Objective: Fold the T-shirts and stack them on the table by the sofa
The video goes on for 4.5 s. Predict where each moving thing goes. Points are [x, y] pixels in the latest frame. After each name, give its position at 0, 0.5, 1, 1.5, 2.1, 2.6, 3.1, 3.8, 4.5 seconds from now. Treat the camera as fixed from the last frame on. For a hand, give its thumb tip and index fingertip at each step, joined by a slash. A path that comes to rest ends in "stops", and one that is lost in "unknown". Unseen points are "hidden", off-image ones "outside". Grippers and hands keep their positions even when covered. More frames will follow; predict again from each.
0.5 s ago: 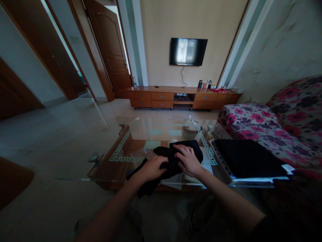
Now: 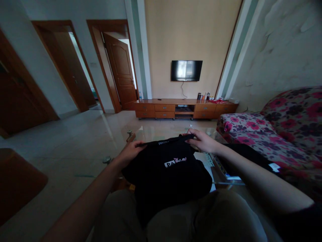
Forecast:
black T-shirt with pink and white logo: [169, 176] [170, 182] [186, 186] [172, 171] [169, 155] [163, 154] [167, 150] [172, 146] [172, 157]
left hand: [149, 146]/[149, 148] [144, 144]/[147, 140] [136, 143]/[134, 145] [127, 120]/[130, 119] [96, 101]/[93, 100] [96, 111]/[96, 111] [89, 96]/[94, 92] [115, 106]/[118, 101] [150, 127]/[150, 127]
right hand: [188, 142]/[188, 141] [214, 129]/[222, 126] [219, 125]/[218, 126] [228, 127]/[227, 129] [232, 101]/[229, 98] [225, 106]/[224, 106] unknown

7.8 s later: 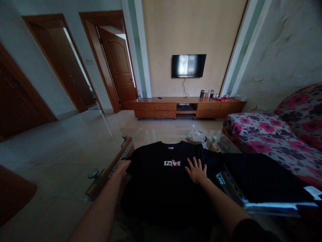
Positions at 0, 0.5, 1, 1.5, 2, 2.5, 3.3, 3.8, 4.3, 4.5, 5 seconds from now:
left hand: [132, 160]/[132, 160] [153, 170]/[155, 159] [152, 167]/[152, 160] [153, 158]/[150, 155] [153, 154]/[149, 148] unknown

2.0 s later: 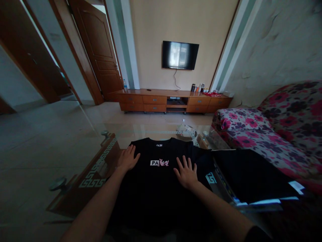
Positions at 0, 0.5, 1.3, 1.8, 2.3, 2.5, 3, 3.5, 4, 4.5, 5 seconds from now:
right hand: [175, 168]/[178, 158] [191, 159]/[194, 154] [202, 163]/[208, 156] [204, 157]/[202, 150] [181, 171]/[173, 167] [182, 173]/[171, 166] [206, 179]/[199, 169] [207, 176]/[204, 174] [190, 148]/[186, 142] [181, 142]/[179, 141] [183, 146]/[187, 149]

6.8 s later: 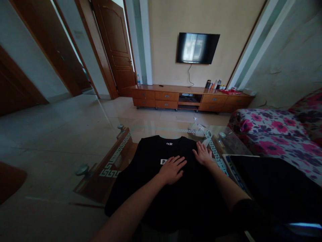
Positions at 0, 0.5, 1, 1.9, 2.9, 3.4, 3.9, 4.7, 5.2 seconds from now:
black T-shirt with pink and white logo: [169, 186] [169, 186] [169, 183] [172, 181] [174, 178] [175, 186] [175, 181] stops
left hand: [183, 172]/[188, 162] [183, 173]/[189, 162] [180, 166]/[184, 161] [148, 167]/[146, 155] [127, 153]/[128, 149] outside/[152, 209] [146, 235]/[157, 194] [155, 222]/[174, 225] [156, 232]/[165, 215]
right hand: [194, 149]/[197, 143] [196, 164]/[198, 154] [194, 167]/[196, 155] [201, 171]/[204, 159] [213, 172]/[211, 163] outside/[201, 209] [205, 234]/[197, 193] [189, 232]/[175, 218] [184, 241]/[173, 211]

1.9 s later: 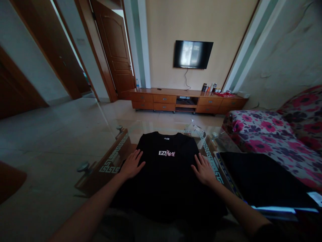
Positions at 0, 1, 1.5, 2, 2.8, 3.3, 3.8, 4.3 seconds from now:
black T-shirt with pink and white logo: [166, 175] [167, 171] [167, 177] [167, 173] [169, 171] [168, 171] [167, 167] [167, 164]
left hand: [144, 163]/[143, 153] [125, 150]/[127, 146] [135, 225]/[146, 196] [141, 218]/[151, 184] [150, 210]/[166, 211] [149, 215]/[158, 201] [133, 203]/[144, 193] [126, 187]/[135, 180]
right hand: [193, 165]/[196, 155] [202, 165]/[200, 158] [199, 227]/[189, 196] [192, 217]/[187, 183] [180, 217]/[167, 204] [173, 223]/[164, 197] [194, 201]/[188, 195] [189, 187]/[190, 190]

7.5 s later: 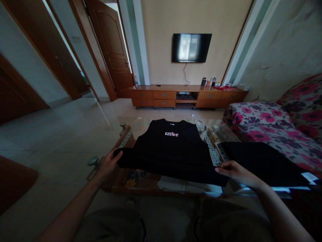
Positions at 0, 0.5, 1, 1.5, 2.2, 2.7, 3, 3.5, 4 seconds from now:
left hand: [123, 152]/[124, 149] [118, 152]/[119, 148] [119, 152]/[119, 148] [116, 153]/[118, 150] [121, 155]/[122, 151] [123, 153]/[124, 150] [122, 153]/[124, 151] [119, 151]/[119, 149] [113, 152]/[114, 149]

